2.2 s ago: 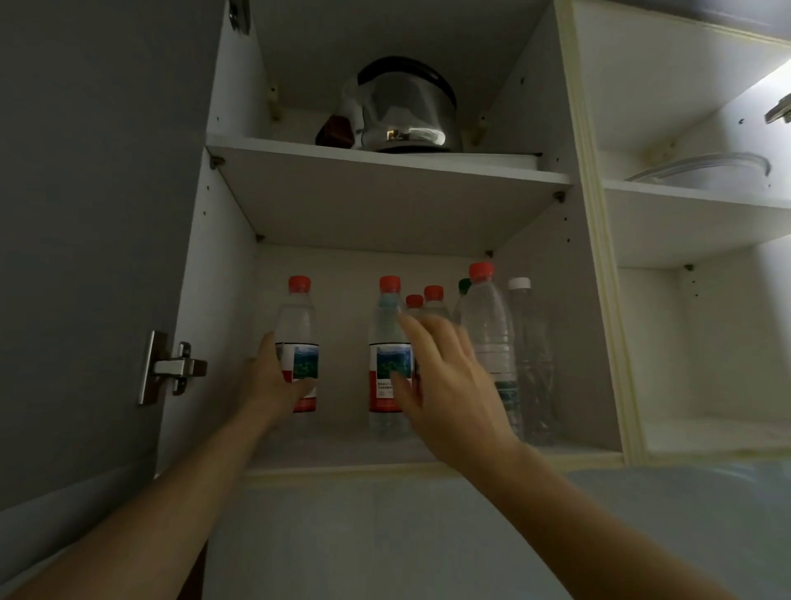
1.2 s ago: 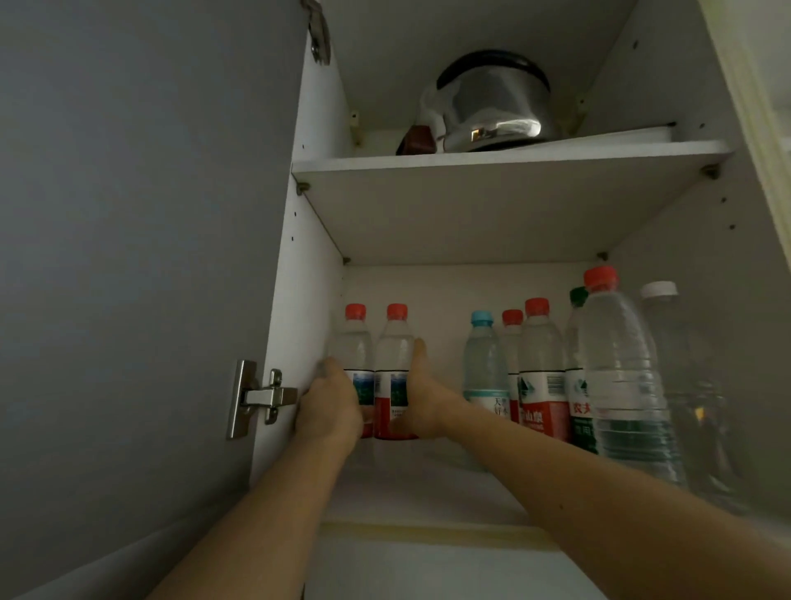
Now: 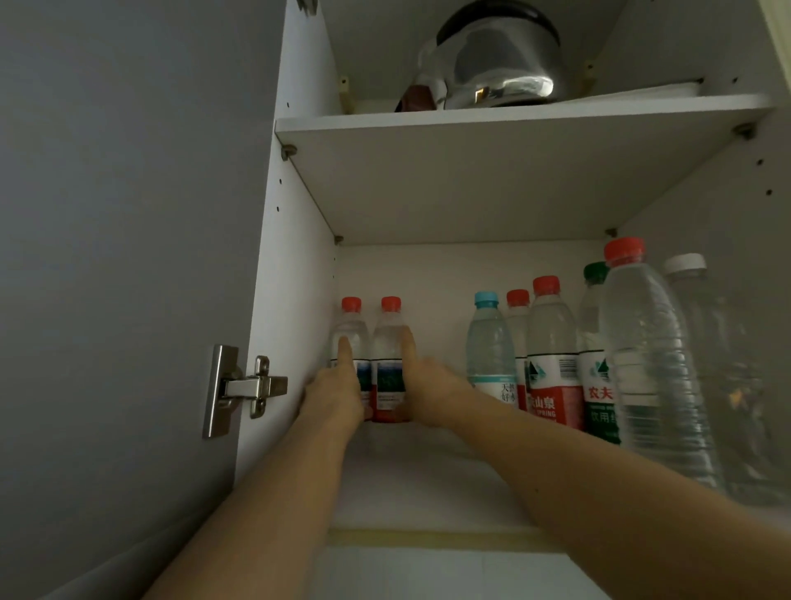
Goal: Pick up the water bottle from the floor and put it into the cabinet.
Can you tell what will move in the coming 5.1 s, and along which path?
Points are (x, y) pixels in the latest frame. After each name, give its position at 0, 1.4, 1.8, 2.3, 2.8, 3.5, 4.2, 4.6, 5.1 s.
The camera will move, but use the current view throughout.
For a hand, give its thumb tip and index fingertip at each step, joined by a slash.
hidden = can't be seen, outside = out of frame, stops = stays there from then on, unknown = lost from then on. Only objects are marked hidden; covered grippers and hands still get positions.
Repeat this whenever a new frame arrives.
red-capped water bottle with picture label: (391, 362) (430, 363) stops
blue-capped water bottle: (492, 367) (504, 376) (492, 384) (551, 391) stops
red-capped water bottle with red and white label: (554, 365) (554, 365) (554, 365) (554, 365) (556, 371) (548, 366) (484, 374) (488, 374) (497, 364)
unlabelled ribbed bottle with red cap: (653, 371) (653, 371) (653, 371) (668, 365) (687, 363) stops
left hand: (366, 383)/(341, 335) (483, 403)/(465, 312) (452, 399)/(461, 347) (503, 337)/(491, 305) (571, 347)/(542, 311) (559, 341)/(522, 296) (504, 359)/(461, 302) (482, 406)/(491, 325) (523, 425)/(519, 318)
right hand: (395, 406)/(397, 325) (634, 448)/(686, 327) (636, 448)/(695, 326) (665, 458)/(706, 328) (656, 443)/(680, 336) (663, 443)/(687, 336) stops

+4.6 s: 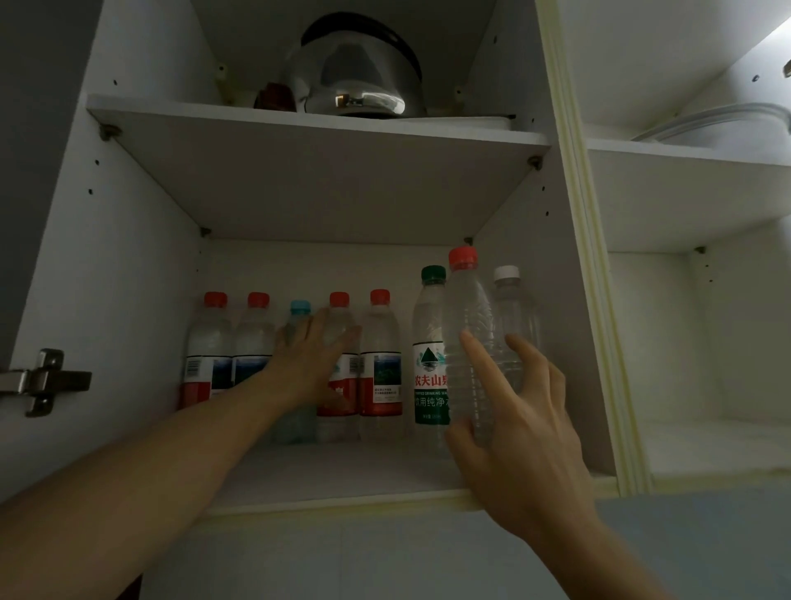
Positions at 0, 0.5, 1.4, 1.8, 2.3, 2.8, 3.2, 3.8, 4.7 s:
green-capped water bottle: (431, 359) (431, 359) (429, 360) (392, 362) (264, 365) (253, 362) stops
unlabelled ribbed bottle with red cap: (471, 353) (470, 352) (472, 352) (468, 354) (393, 355) (336, 360) (343, 359) (390, 364) (416, 364)
unlabelled clear bottle with white cap: (515, 334) (515, 334) (515, 334) (515, 334) (515, 334) (515, 334) (510, 355) (485, 360) (455, 364)
left hand: (343, 398)/(355, 322) (372, 414)/(374, 315) (444, 347)/(439, 330) (407, 357)/(401, 331) (290, 355)/(277, 330) (317, 376)/(221, 299) (370, 399)/(333, 345) (418, 404)/(382, 354) (429, 400)/(399, 381)
right hand: (449, 418)/(465, 327) (450, 419)/(467, 328) (446, 399)/(506, 324) (445, 406)/(498, 332) (370, 411)/(404, 383) (442, 375)/(477, 319) (480, 412)/(531, 336) (504, 432)/(511, 331) (478, 406)/(462, 344)

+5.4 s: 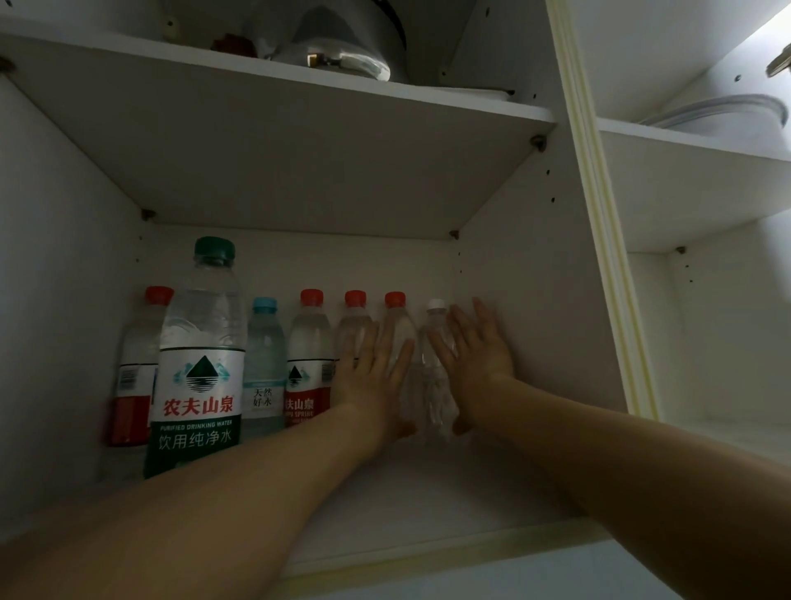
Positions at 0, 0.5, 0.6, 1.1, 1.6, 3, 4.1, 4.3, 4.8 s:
green-capped water bottle: (199, 375) (199, 375) (199, 375) (185, 365) (189, 377) hidden hidden hidden hidden
left hand: (422, 412)/(408, 328) (413, 415)/(406, 331) (401, 404)/(406, 332) (247, 384)/(239, 358) outside/(2, 442) unknown
right hand: (447, 413)/(433, 321) (445, 405)/(434, 318) (449, 381)/(439, 312) (303, 411)/(324, 403) (155, 442)/(203, 399) unknown

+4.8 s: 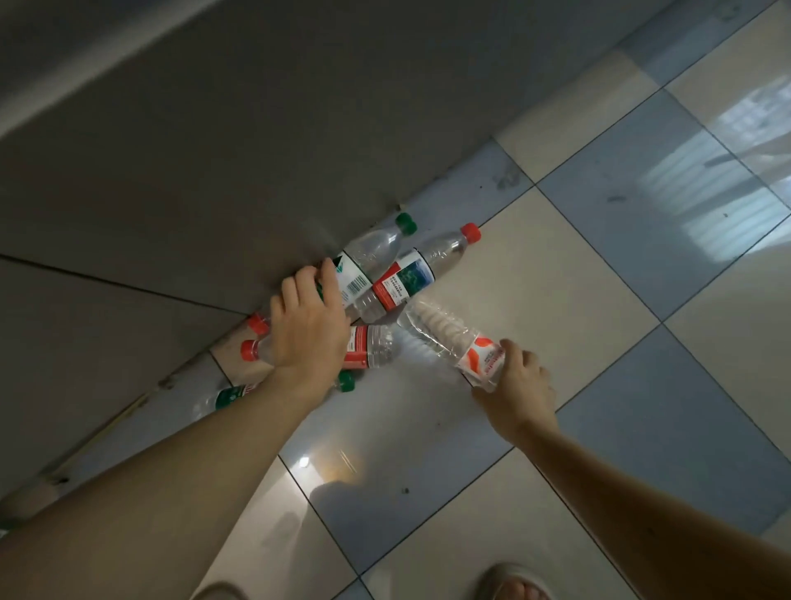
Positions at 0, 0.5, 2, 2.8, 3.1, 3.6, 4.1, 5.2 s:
green-capped water bottle: (355, 266) (361, 277) (450, 372) hidden hidden hidden hidden hidden
white-capped bottle with orange and white label: (460, 345) (468, 349) (521, 380) hidden hidden hidden hidden hidden
left hand: (346, 316)/(320, 262) (348, 330)/(328, 279) (480, 389)/(452, 339) unknown
right hand: (472, 387)/(501, 344) (475, 398)/(492, 369) (478, 403)/(515, 343) unknown

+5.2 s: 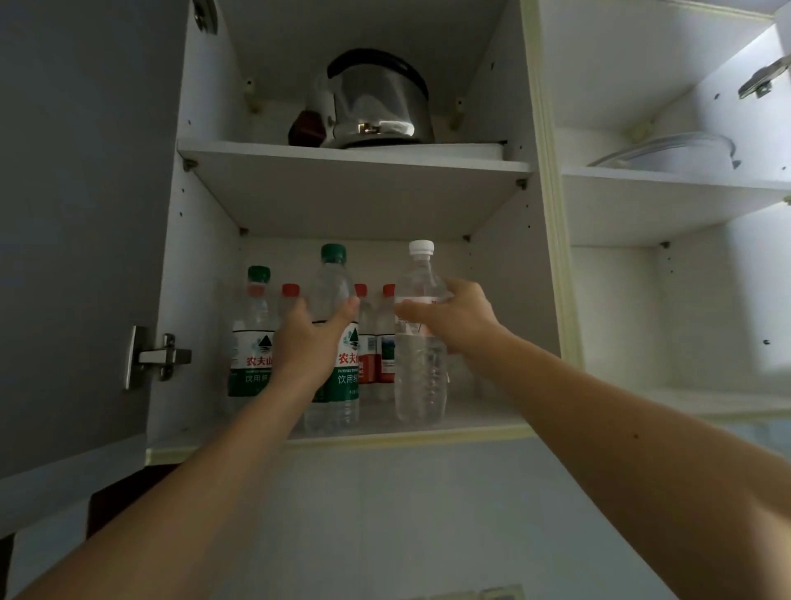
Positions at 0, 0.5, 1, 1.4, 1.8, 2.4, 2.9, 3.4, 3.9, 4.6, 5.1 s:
white-capped bottle with orange and white label: (421, 334) (411, 338) (399, 338) (399, 337) (428, 330) stops
left hand: (355, 290)/(324, 294) (356, 379)/(331, 337) (367, 374)/(342, 338) (364, 372)/(339, 345) (397, 322)/(387, 351) outside unknown
right hand: (394, 304)/(415, 292) (409, 380)/(413, 354) (393, 379)/(399, 356) (395, 378)/(402, 359) (493, 369)/(528, 412) unknown

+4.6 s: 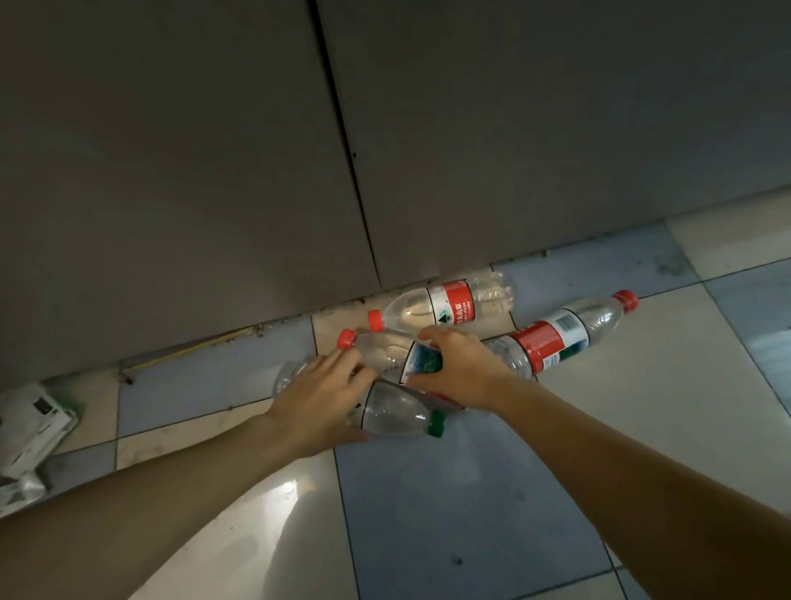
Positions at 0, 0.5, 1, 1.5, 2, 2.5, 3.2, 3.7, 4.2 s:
green-capped water bottle: (358, 402) (346, 403) (324, 358) (328, 365) (311, 356) hidden hidden hidden hidden
red-capped water bottle with picture label: (414, 360) (413, 349) (436, 356) (421, 361) (415, 352) hidden hidden hidden hidden
left hand: (372, 442)/(373, 381) (355, 431)/(361, 379) (354, 387)/(329, 338) (362, 399)/(333, 341) (356, 387)/(310, 332) unknown
right hand: (410, 381)/(417, 336) (417, 383)/(425, 322) (421, 388)/(439, 327) (401, 388)/(426, 326) (388, 398)/(413, 324) unknown

